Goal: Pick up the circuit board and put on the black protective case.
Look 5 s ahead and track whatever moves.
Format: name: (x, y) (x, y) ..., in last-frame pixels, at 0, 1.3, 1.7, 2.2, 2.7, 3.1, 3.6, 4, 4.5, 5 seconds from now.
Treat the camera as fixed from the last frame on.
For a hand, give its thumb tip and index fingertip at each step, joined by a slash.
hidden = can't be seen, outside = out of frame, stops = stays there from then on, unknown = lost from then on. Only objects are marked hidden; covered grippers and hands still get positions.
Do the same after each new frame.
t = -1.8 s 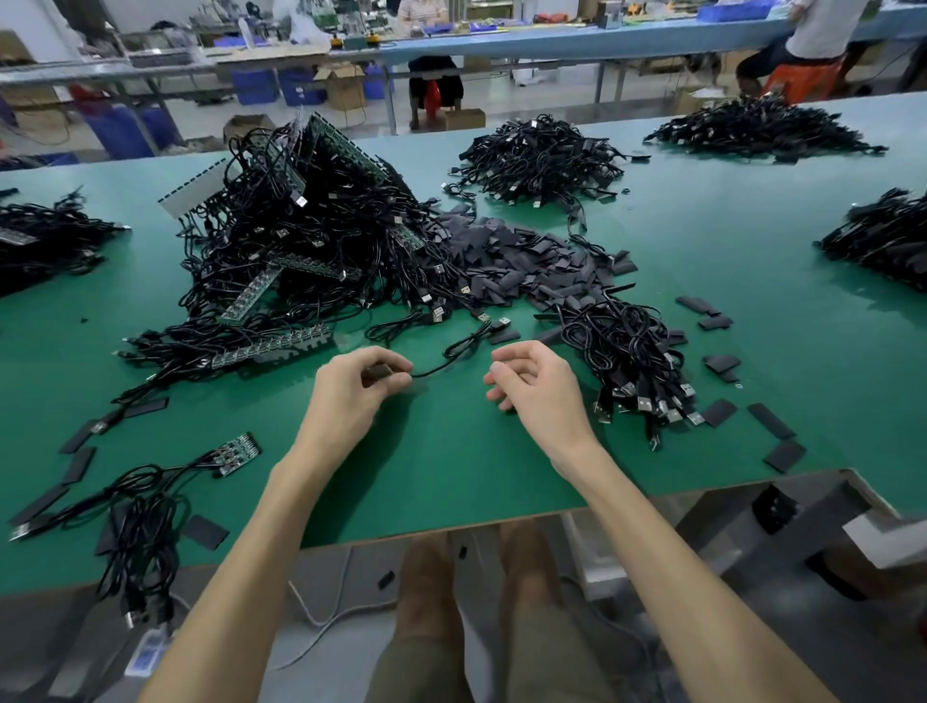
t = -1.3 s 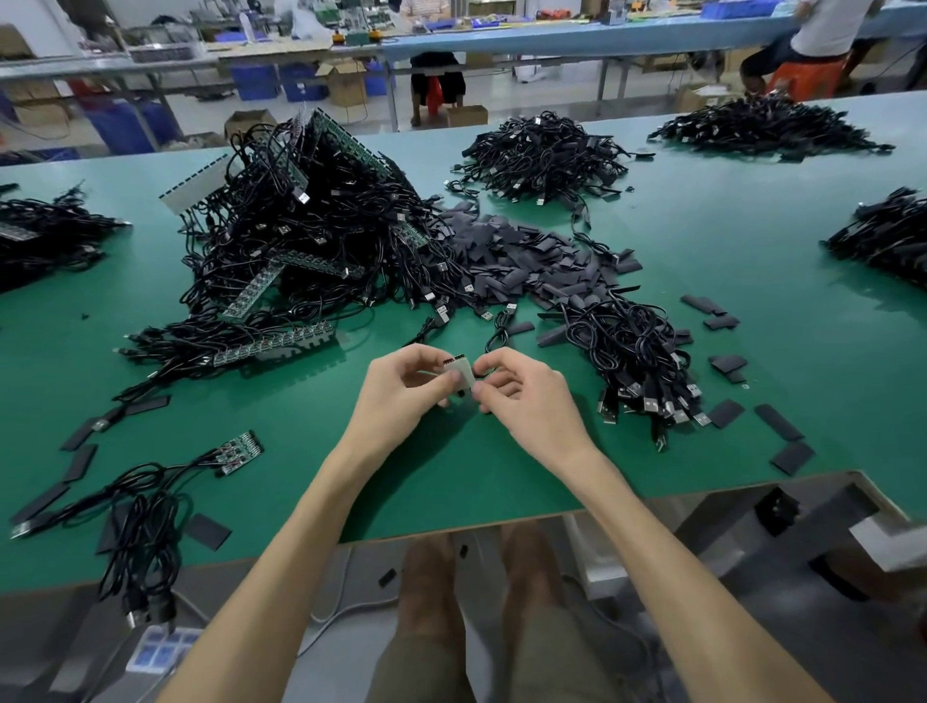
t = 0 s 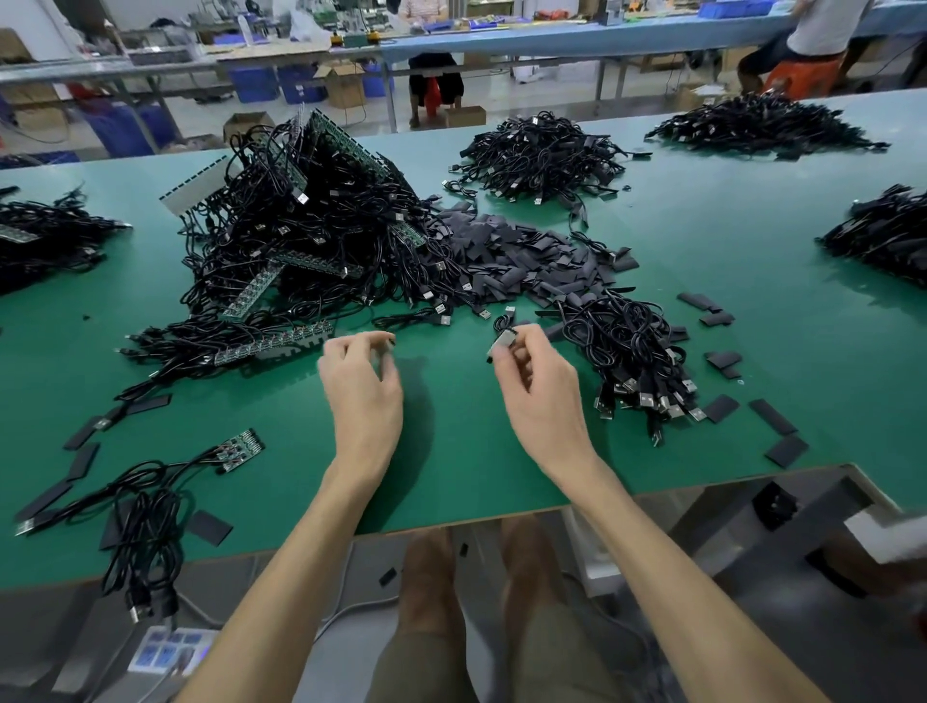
black USB cable with small circuit board: (505, 325) (481, 433) (479, 439) (481, 439) (485, 445) (498, 453) (515, 454) stops
flat black protective case: hidden (497, 347) (494, 360) (487, 357) (461, 339) (453, 337) (456, 341) (456, 338) (462, 335) (455, 342)
left hand: (388, 356)/(390, 339) (484, 345)/(484, 352) (484, 365)/(487, 364) (490, 373)/(495, 362) (460, 342)/(470, 335) (451, 334)/(462, 330) (457, 341)/(471, 338) (467, 356)/(475, 345) (452, 335)/(460, 312) (456, 343)/(459, 326)
right hand: (496, 348)/(500, 365) (514, 354)/(500, 362) (509, 354)/(496, 361) (493, 357)/(491, 362) (499, 359)/(499, 360) (494, 361)/(490, 369) (495, 363)/(490, 370) (493, 360)/(492, 369) (503, 356)/(501, 366) (490, 363)/(491, 371)

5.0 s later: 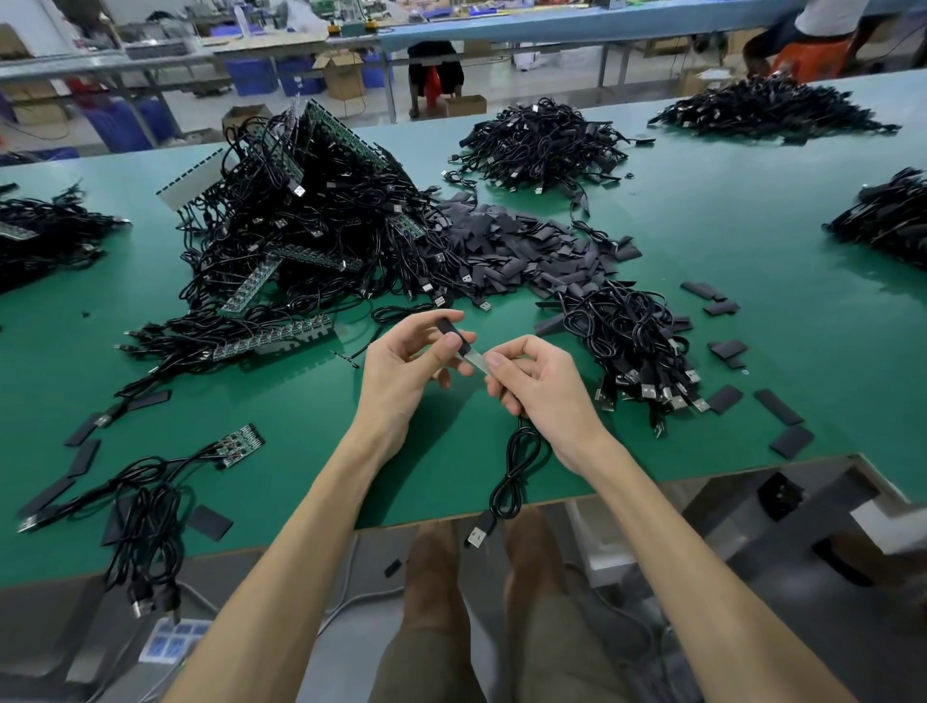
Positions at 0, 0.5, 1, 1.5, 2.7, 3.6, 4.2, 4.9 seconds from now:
flat black protective case: (453, 335) (452, 337) (456, 340) (470, 351) (465, 346) (470, 353) stops
left hand: (456, 335)/(458, 318) (456, 335)/(455, 322) (461, 337)/(456, 332) (480, 356)/(471, 344) (471, 350)/(471, 337) (469, 343)/(475, 354) (460, 337)/(472, 347) (466, 344)/(475, 338)
right hand: (490, 355)/(492, 363) (485, 357)/(489, 368) (498, 353)/(492, 363) (493, 349)/(498, 353) (486, 358)/(484, 377) (480, 370)/(484, 379) (474, 369)/(482, 383) (487, 354)/(479, 383)

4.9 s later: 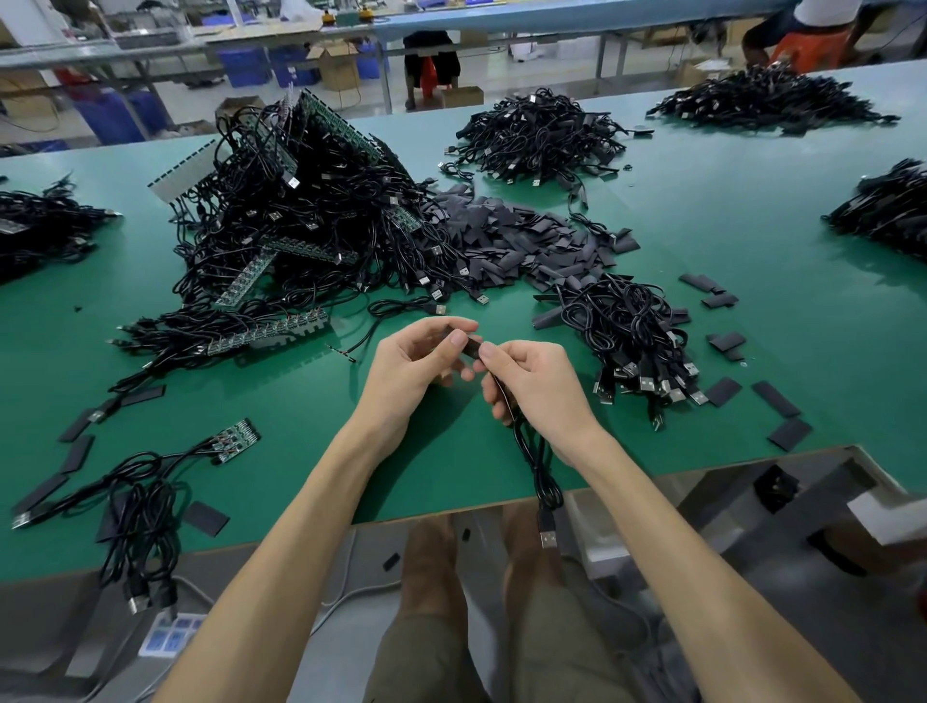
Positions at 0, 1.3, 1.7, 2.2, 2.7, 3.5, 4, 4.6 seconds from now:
left hand: (463, 337)/(472, 331) (471, 340)/(467, 340) (470, 342)/(464, 343) (459, 335)/(461, 347) (466, 343)/(463, 348) (461, 337)/(470, 337) (464, 339)/(463, 344) (465, 338)/(465, 343)

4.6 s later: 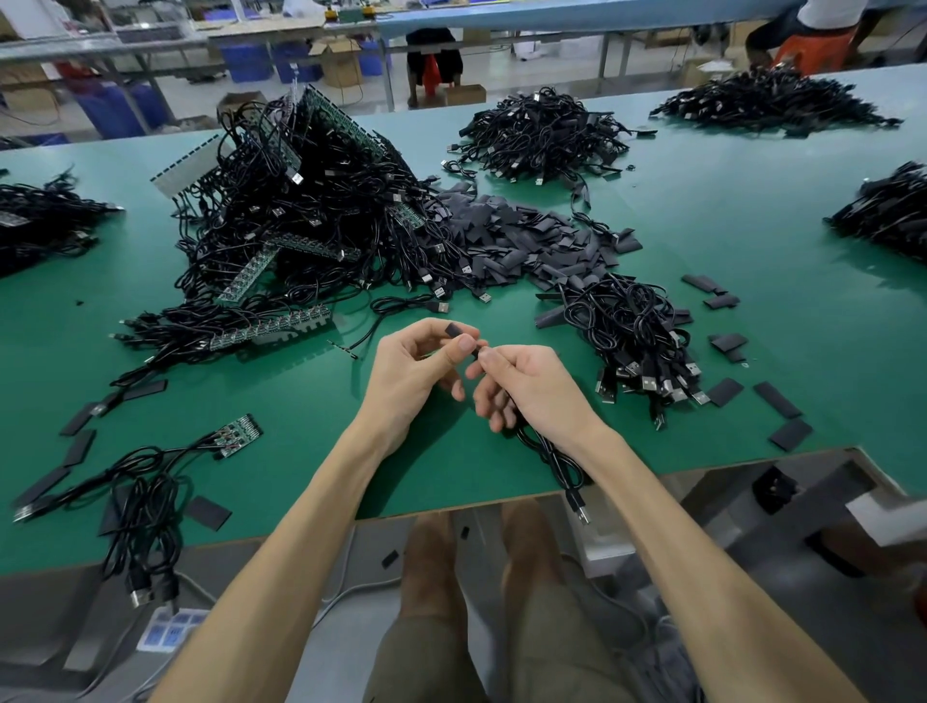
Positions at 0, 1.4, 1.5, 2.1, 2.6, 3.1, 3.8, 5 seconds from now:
left hand: (469, 337)/(468, 342) (450, 326)/(457, 334) (451, 326)/(459, 334) (461, 342)/(454, 349) (460, 333)/(470, 328) (470, 344)/(470, 346) (455, 332)/(467, 324) (458, 337)/(445, 335)

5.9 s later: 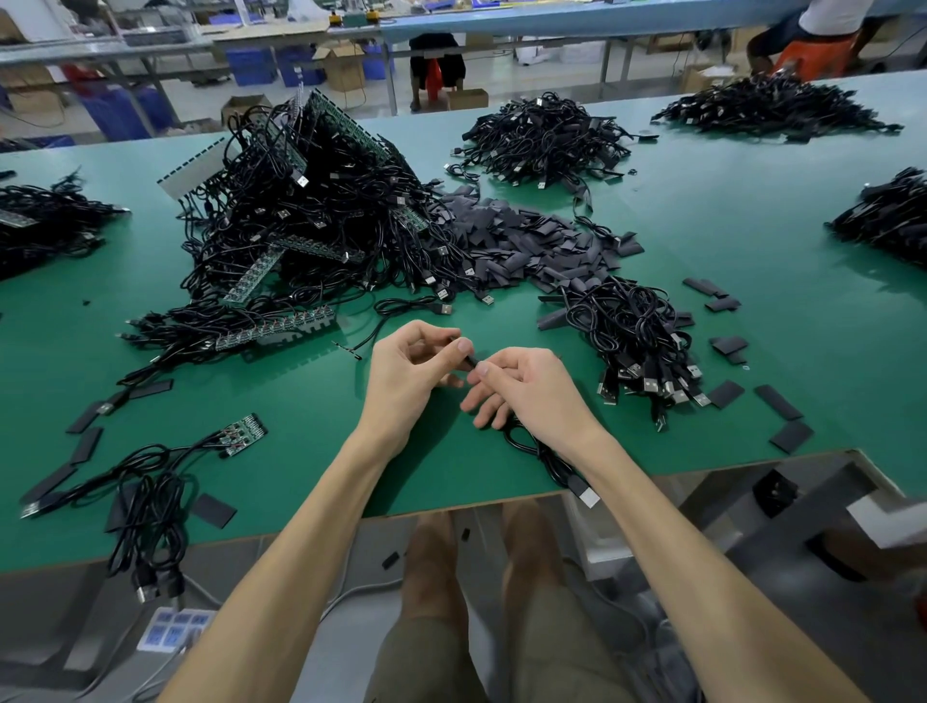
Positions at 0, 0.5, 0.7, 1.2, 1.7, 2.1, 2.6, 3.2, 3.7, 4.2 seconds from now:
left hand: (465, 342)/(457, 342) (460, 338)/(463, 342) (453, 331)/(461, 340) (457, 338)/(462, 339) (453, 326)/(456, 338) (458, 333)/(456, 337) (462, 343)/(458, 339) (457, 331)/(466, 350) (445, 318)/(458, 337) (451, 328)/(456, 339)

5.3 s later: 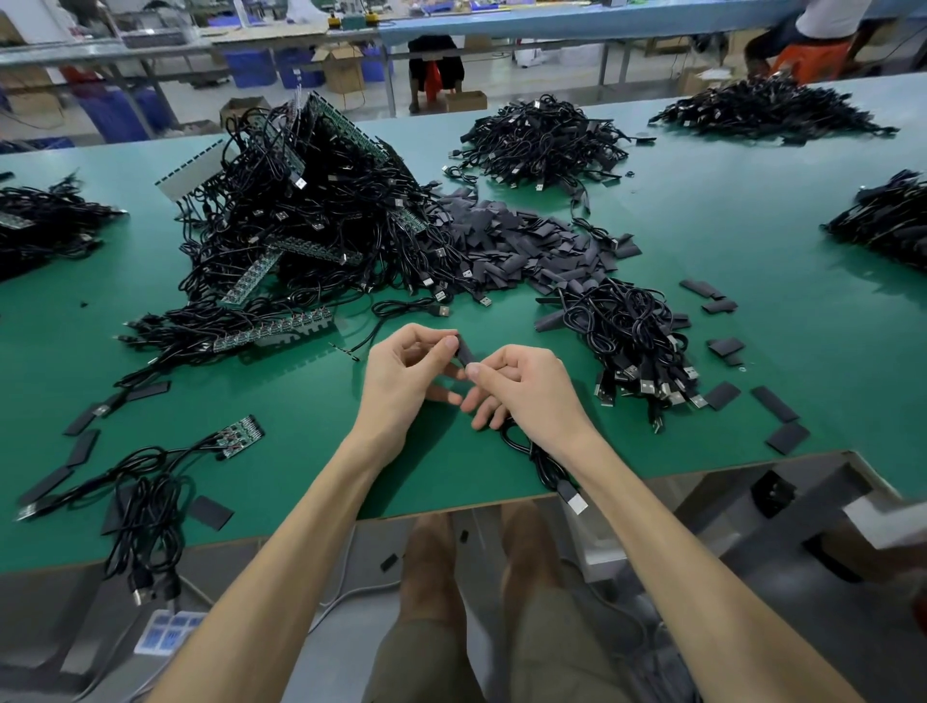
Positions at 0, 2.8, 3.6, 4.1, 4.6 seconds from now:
black USB cable with small circuit board: (387, 309) (387, 309) (430, 343) (450, 331) (491, 327)
left hand: (452, 342)/(454, 346) (532, 301)/(546, 291) (408, 382)/(394, 352) (439, 350)/(440, 347) (471, 365)/(468, 344)
right hand: (471, 366)/(473, 380) (488, 380)/(477, 375) (485, 365)/(488, 340) (457, 373)/(460, 339) (473, 365)/(470, 369)

